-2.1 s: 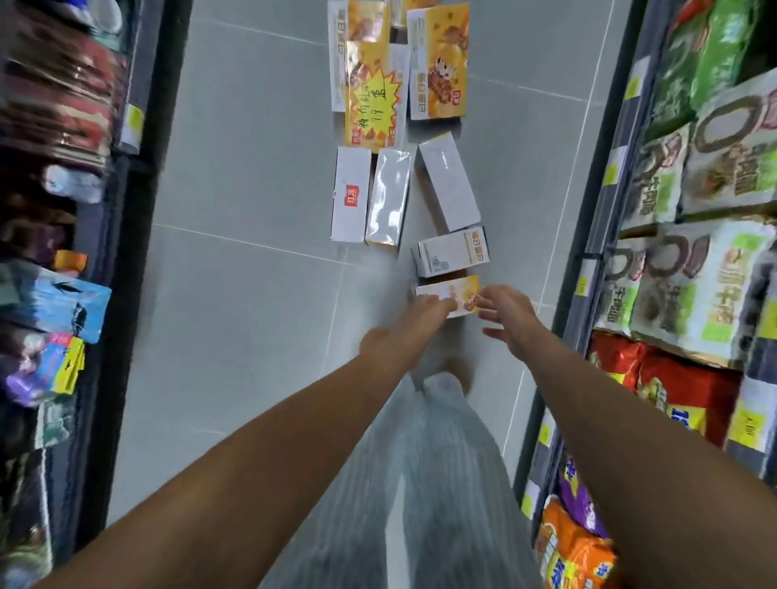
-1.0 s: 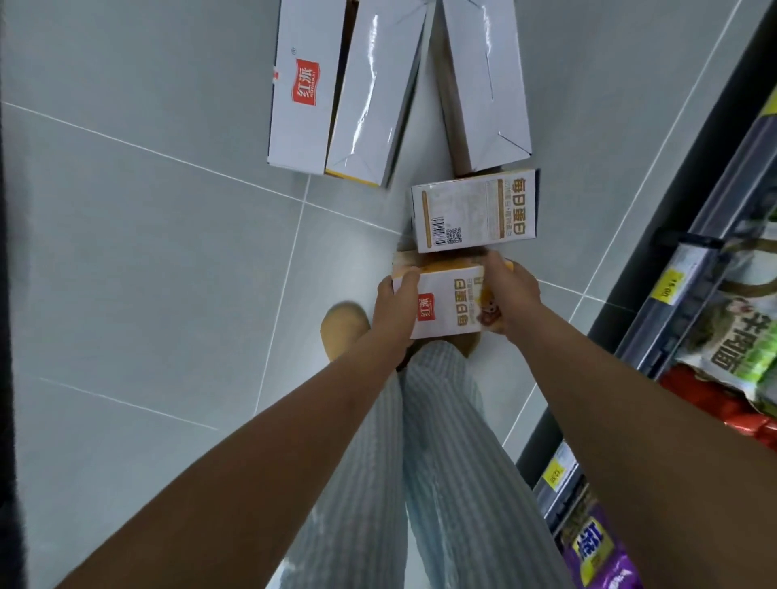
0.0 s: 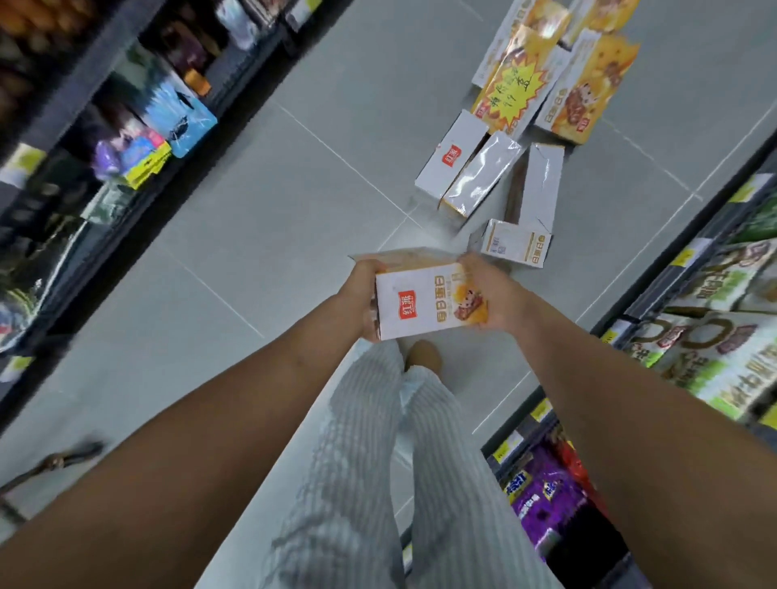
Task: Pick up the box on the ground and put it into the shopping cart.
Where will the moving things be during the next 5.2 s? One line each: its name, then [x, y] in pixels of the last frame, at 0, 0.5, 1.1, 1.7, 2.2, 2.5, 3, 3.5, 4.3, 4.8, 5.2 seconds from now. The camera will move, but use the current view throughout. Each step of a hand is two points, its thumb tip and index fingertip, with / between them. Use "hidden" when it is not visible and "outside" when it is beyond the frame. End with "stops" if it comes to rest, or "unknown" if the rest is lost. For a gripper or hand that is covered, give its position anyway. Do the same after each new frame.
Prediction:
yellow and white snack box: [425, 294] [129, 415] outside outside outside outside outside outside outside hidden hidden
left hand: [403, 276]/[413, 292] [105, 389]/[95, 414] outside outside outside outside outside outside outside outside outside
right hand: [456, 257]/[444, 278] [224, 294]/[237, 312] outside outside outside outside outside outside outside outside outside

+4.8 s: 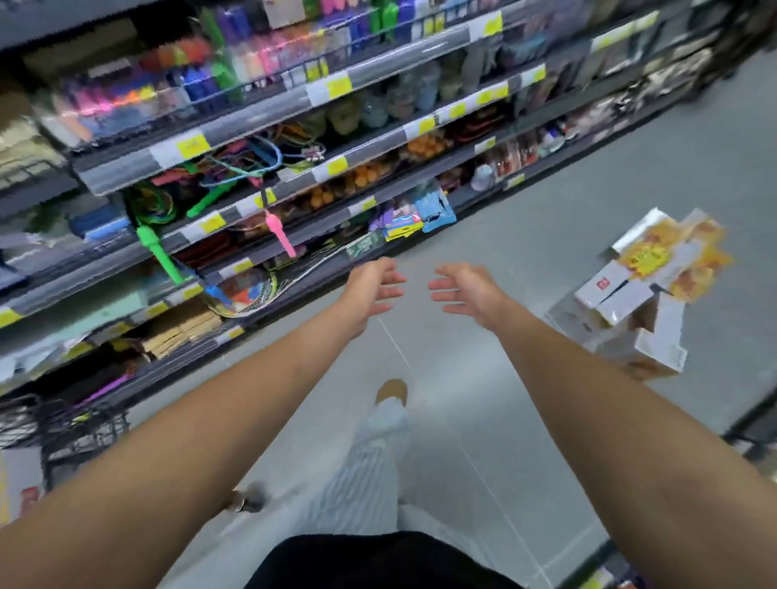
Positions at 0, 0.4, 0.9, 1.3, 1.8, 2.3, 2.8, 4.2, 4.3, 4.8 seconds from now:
yellow and white snack box: [649, 355] [649, 355] [649, 355] [649, 355] [649, 355] [657, 356] [636, 369] [589, 251] [554, 253] [380, 297]
left hand: [394, 261]/[400, 268] [556, 194]/[558, 202] [742, 207]/[732, 219] outside outside [694, 319]/[674, 328] [652, 335]/[652, 343] [606, 237]/[586, 235] [569, 245]/[555, 238] [368, 315]/[381, 318]
right hand: [437, 269]/[432, 272] [578, 214]/[571, 218] [754, 248]/[742, 250] outside outside [709, 331]/[704, 340] [681, 350]/[679, 353] [630, 229]/[617, 247] [592, 233]/[583, 249] [402, 276]/[404, 284]

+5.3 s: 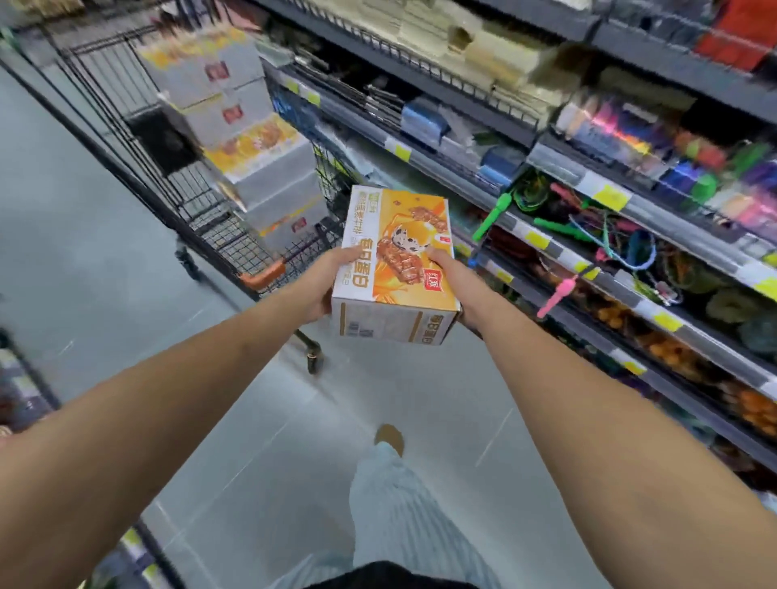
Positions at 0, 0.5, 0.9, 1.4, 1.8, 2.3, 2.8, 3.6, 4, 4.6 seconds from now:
yellow and white snack box: [396, 262] [276, 178] [234, 151] [249, 132] [238, 113] [232, 116] [232, 116] hidden hidden hidden
left hand: [364, 254]/[371, 266] [233, 160]/[244, 173] [183, 119]/[192, 128] [188, 106]/[197, 116] [194, 108]/[198, 105] [217, 98]/[227, 112] [405, 174]/[414, 189] outside outside outside
right hand: [419, 251]/[414, 268] [274, 138]/[294, 172] [237, 120]/[245, 145] [248, 112]/[272, 154] [241, 111]/[251, 130] [279, 115]/[278, 134] [448, 215]/[436, 219] outside outside outside

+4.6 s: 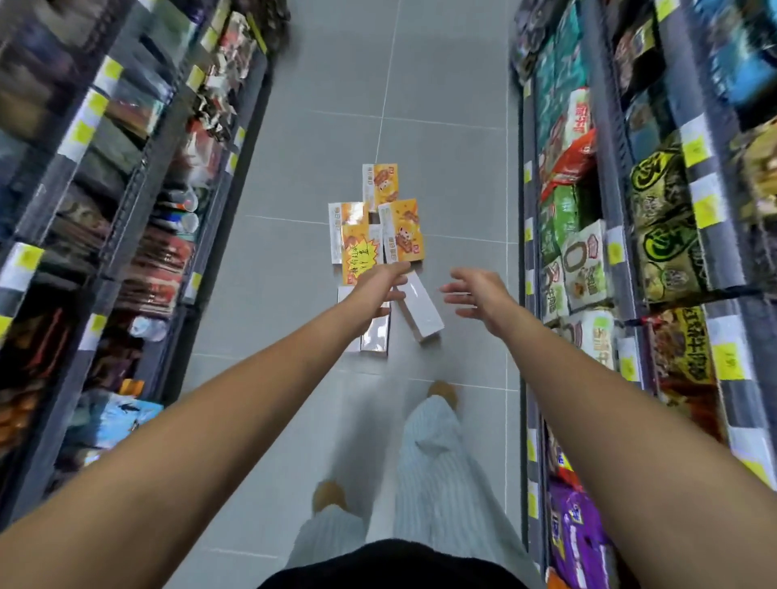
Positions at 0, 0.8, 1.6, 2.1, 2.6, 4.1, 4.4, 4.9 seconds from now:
yellow and white snack box: [420, 305] [420, 305] [416, 297] [421, 291] [398, 279] outside hidden hidden
left hand: [408, 261]/[408, 268] [423, 275]/[424, 276] [406, 309]/[395, 312] [401, 292]/[390, 299] [376, 287]/[391, 299] outside unknown
right hand: [451, 270]/[447, 276] [438, 272]/[443, 272] [412, 318]/[436, 302] [426, 294]/[440, 306] [419, 277]/[416, 287] outside unknown

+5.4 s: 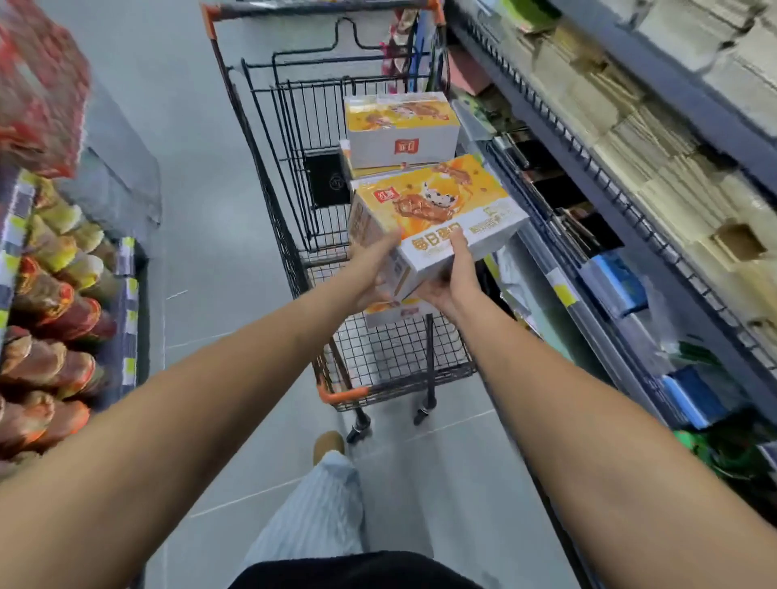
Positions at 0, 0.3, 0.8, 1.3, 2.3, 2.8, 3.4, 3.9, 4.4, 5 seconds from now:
yellow and white snack box: [435, 219] [414, 193] [413, 165] stops
left hand: [402, 227]/[386, 244] [374, 193]/[371, 204] [371, 176]/[372, 173] [453, 249]/[454, 253] unknown
right hand: [450, 227]/[427, 244] [410, 189]/[402, 216] [426, 177]/[422, 192] [522, 271]/[502, 270] unknown

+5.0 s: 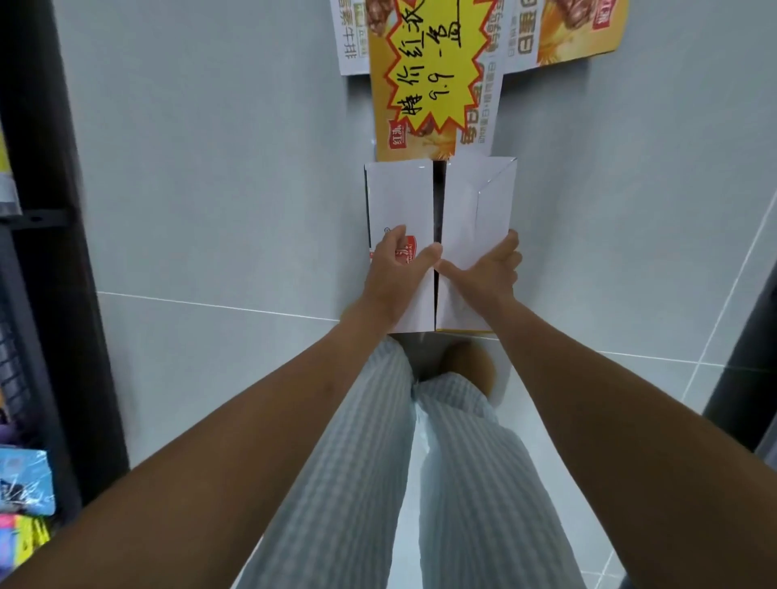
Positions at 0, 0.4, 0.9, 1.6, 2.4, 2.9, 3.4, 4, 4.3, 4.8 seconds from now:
yellow and white snack box: [475, 240] [501, 252] [574, 330] hidden outside outside outside outside outside outside
left hand: [439, 242]/[407, 226] [459, 238]/[423, 238] [578, 320]/[466, 288] unknown
right hand: [436, 253]/[511, 228] [472, 260]/[539, 247] [691, 346]/[635, 344] unknown

